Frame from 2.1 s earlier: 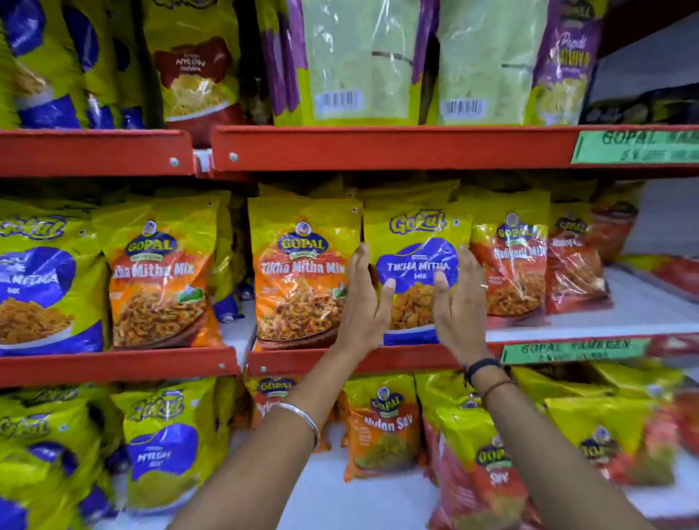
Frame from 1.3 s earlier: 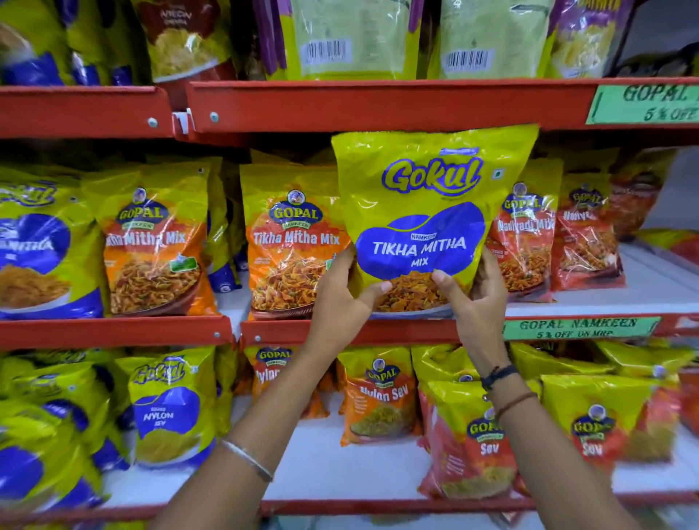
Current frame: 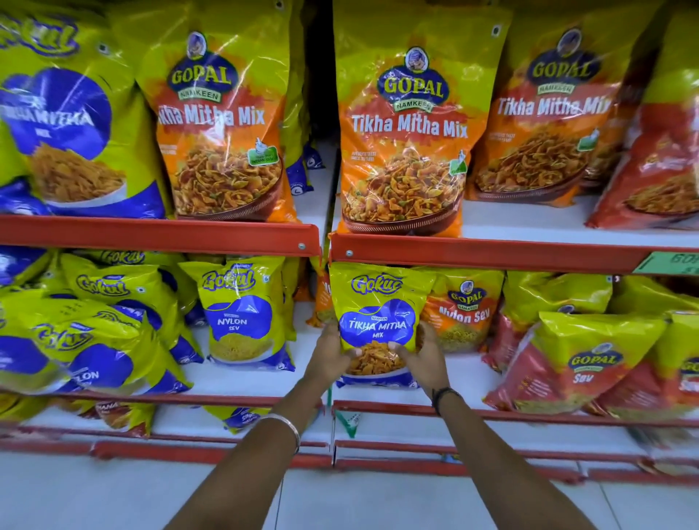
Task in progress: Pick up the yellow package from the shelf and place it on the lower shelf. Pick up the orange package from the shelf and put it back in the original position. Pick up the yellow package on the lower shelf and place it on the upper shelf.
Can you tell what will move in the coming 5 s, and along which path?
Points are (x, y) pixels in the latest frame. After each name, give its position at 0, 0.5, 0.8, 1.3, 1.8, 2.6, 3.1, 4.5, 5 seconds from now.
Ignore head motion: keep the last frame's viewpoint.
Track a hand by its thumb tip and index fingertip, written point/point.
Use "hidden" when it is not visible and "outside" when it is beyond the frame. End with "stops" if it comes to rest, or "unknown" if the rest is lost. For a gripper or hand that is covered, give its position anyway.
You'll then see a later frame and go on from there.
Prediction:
yellow and blue Gokul Tikha Mitha Mix package: (378, 325) (376, 329) (376, 329) (376, 329) (376, 329) (376, 329) (376, 329) (378, 326) (360, 311)
orange Gopal Tikha Mitha Mix package: (213, 118) (213, 118) (221, 118) (244, 88) (322, 219) (534, 134) (586, 131) (567, 135) (567, 135)
left hand: (360, 351)/(348, 324) (216, 185)/(202, 165) (186, 154)/(189, 154) (191, 171)/(169, 134) (279, 283)/(260, 255) (463, 216)/(425, 165) (552, 185)/(509, 150) (361, 364)/(351, 334) (325, 362)/(311, 324)
right hand: (386, 341)/(408, 323) (322, 175)/(330, 158) (243, 166)/(260, 154) (286, 174)/(307, 144) (363, 280)/(369, 261) (551, 215)/(568, 177) (608, 190)/(622, 158) (391, 356)/(399, 334) (377, 358)/(391, 325)

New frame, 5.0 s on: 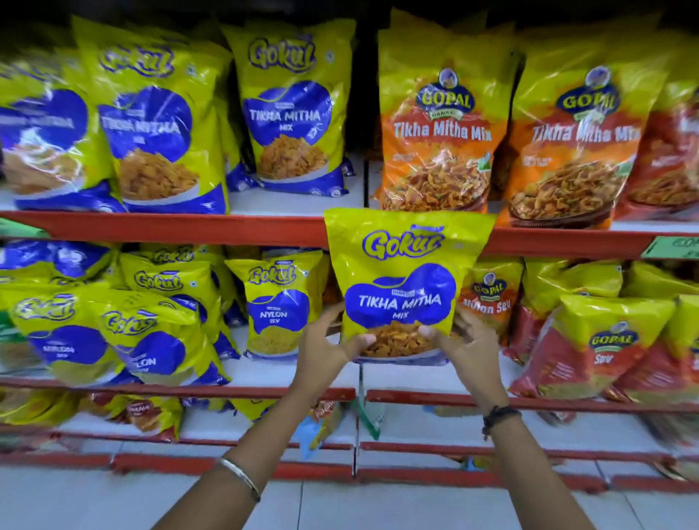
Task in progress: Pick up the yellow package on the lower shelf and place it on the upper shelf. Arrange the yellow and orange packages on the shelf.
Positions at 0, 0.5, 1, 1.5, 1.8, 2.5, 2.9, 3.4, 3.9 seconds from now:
yellow and blue Gokul Tikha Mitha Mix package: (402, 291) (371, 222) (338, 146) (288, 132) (289, 134) (285, 129) (290, 133) stops
left hand: (375, 335)/(357, 305) (336, 262)/(326, 240) (301, 196)/(285, 167) (263, 169)/(251, 151) (225, 99)/(236, 114) (273, 125)/(271, 91) (282, 153)/(270, 104) (441, 159)/(433, 115) (513, 88)/(505, 81)
right hand: (420, 330)/(429, 304) (401, 251)/(404, 245) (367, 189)/(384, 165) (310, 159)/(319, 148) (331, 90)/(344, 98) (298, 123)/(306, 86) (311, 149)/(320, 108) (454, 160)/(464, 124) (603, 106)/(606, 78)

